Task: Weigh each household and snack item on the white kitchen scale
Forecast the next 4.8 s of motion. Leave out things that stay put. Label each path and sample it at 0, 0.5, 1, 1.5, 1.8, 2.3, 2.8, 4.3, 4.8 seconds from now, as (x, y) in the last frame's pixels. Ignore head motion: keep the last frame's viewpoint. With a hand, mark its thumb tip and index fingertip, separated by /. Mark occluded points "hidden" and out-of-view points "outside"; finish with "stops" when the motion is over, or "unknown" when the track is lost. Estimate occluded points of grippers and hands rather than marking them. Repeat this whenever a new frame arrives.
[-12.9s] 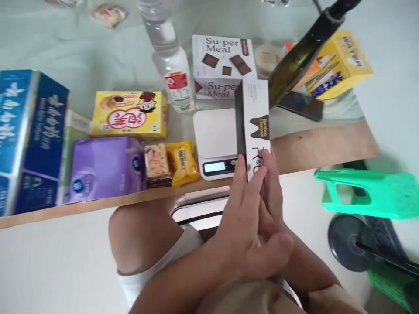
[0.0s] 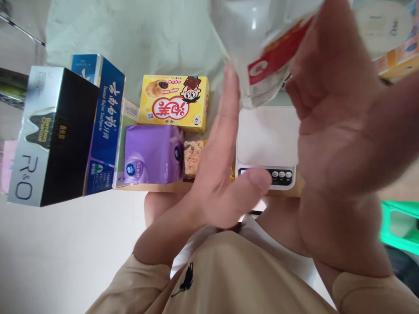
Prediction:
clear bottle with red and green labels: (265, 45) (361, 65) (340, 85) (331, 86) (331, 86) (331, 86) (331, 86) hidden hidden
left hand: (279, 168)/(240, 59) (325, 208)/(318, 106) (248, 181)/(262, 132) (253, 186)/(267, 126) (244, 183)/(255, 128) (246, 186)/(257, 127) (254, 167)/(274, 145) (254, 204)/(246, 216) (188, 265)/(155, 299)

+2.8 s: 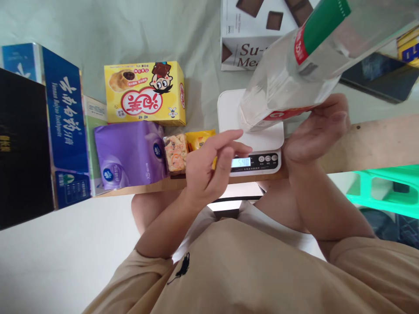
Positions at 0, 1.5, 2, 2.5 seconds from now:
left hand: (231, 156)/(248, 131) (218, 199)/(220, 210) (150, 275)/outside unknown

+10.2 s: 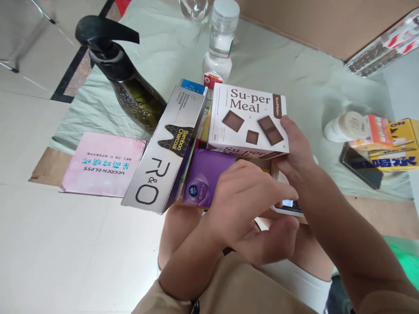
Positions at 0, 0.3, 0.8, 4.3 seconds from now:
white Su-per Meal box: (249, 122) (243, 120) stops
round cream Dove jar: (347, 127) (347, 127) (347, 127) (385, 183)
left hand: (331, 237)/(302, 211) (323, 220)/(296, 205) (316, 220)/(298, 209) (342, 192)/(323, 167)
right hand: (280, 112)/(272, 117) (277, 115)/(267, 117) (311, 124)/(298, 115) unknown

